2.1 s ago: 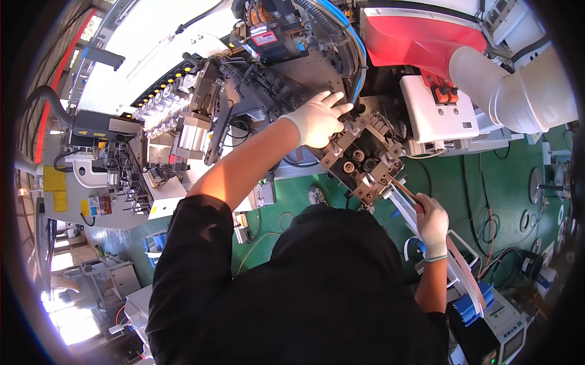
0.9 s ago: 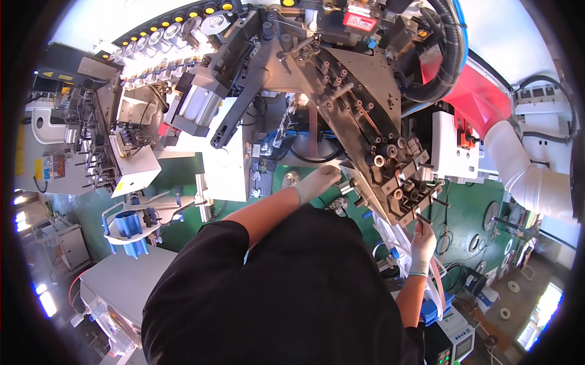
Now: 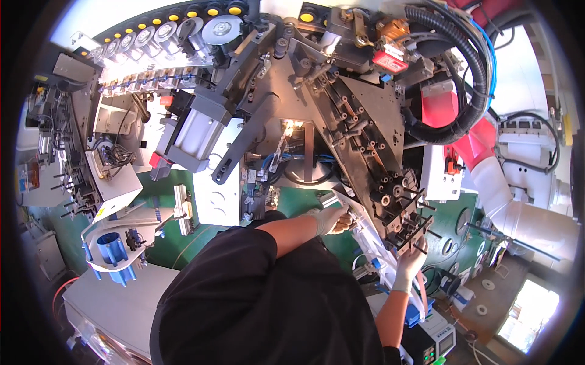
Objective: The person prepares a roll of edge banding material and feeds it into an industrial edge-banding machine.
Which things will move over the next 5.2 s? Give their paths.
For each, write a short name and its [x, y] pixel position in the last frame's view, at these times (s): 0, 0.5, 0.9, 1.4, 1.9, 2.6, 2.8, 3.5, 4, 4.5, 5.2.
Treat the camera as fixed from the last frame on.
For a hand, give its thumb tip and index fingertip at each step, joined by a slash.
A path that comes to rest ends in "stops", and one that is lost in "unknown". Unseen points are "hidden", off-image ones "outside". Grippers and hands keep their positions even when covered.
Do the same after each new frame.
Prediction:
left hand: [347, 203]/[346, 216] [333, 195]/[337, 189] [204, 135]/[187, 115] [209, 133]/[195, 115] [206, 133]/[197, 116] [208, 142]/[198, 121] [203, 140]/[195, 121] [408, 221]/[423, 198] outside outside unknown
right hand: [410, 241]/[419, 231] [401, 258]/[412, 251] [362, 260]/[360, 255] [357, 241]/[353, 236] [359, 243]/[358, 240] [347, 256]/[345, 253] [336, 257]/[334, 253] [298, 299]/[297, 296] [250, 317]/[247, 314] [185, 287]/[185, 284] [163, 358]/[162, 360]

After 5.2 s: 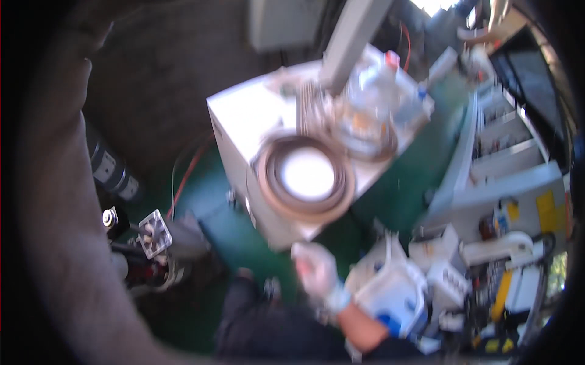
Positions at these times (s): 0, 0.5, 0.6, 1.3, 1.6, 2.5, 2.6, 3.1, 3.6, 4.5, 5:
dark brown edge banding coil: [306, 173] [303, 166] [299, 157] [307, 145] [312, 144] [262, 63] [248, 61] [264, 61] [266, 76] [251, 85] [266, 82]
left hand: [174, 248]/[144, 33] [254, 199]/[259, 196] [252, 201]/[259, 201] [261, 155]/[269, 170] [277, 149]/[280, 152] [255, 86]/[268, 94] [258, 82]/[276, 90] [240, 81]/[247, 85] [228, 103]/[234, 104] [215, 106]/[223, 110] [237, 102]/[239, 113]
right hand: [294, 261]/[291, 250] [305, 211]/[306, 203] [302, 207]/[304, 197] [293, 202]/[300, 196] [279, 212]/[282, 195] [263, 211]/[234, 181] [245, 215]/[219, 182] [303, 126]/[304, 119] [275, 136]/[272, 133] [283, 129]/[279, 125] [303, 156]/[295, 152]

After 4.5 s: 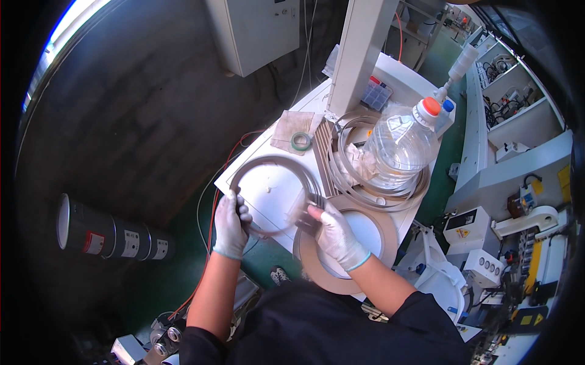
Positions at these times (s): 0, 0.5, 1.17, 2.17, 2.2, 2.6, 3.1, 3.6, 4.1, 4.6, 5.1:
dark brown edge banding coil: [272, 195] [280, 157] [234, 179] hidden hidden hidden hidden hidden hidden hidden hidden
left hand: [229, 190]/[239, 189] [249, 169]/[255, 179] [268, 262]/[270, 249] [128, 282]/[134, 281] [133, 279]/[138, 279] [151, 277]/[156, 282] [151, 299]/[158, 302] [113, 317]/[118, 318] [115, 345]/[120, 345] [100, 354]/[105, 354] outside
right hand: [314, 209]/[307, 198] [343, 237]/[331, 226] [228, 210]/[226, 203] [66, 201]/[71, 210] [65, 198]/[70, 207] [57, 186]/[63, 195] [48, 232]/[54, 230] [51, 256]/[52, 253] unknown

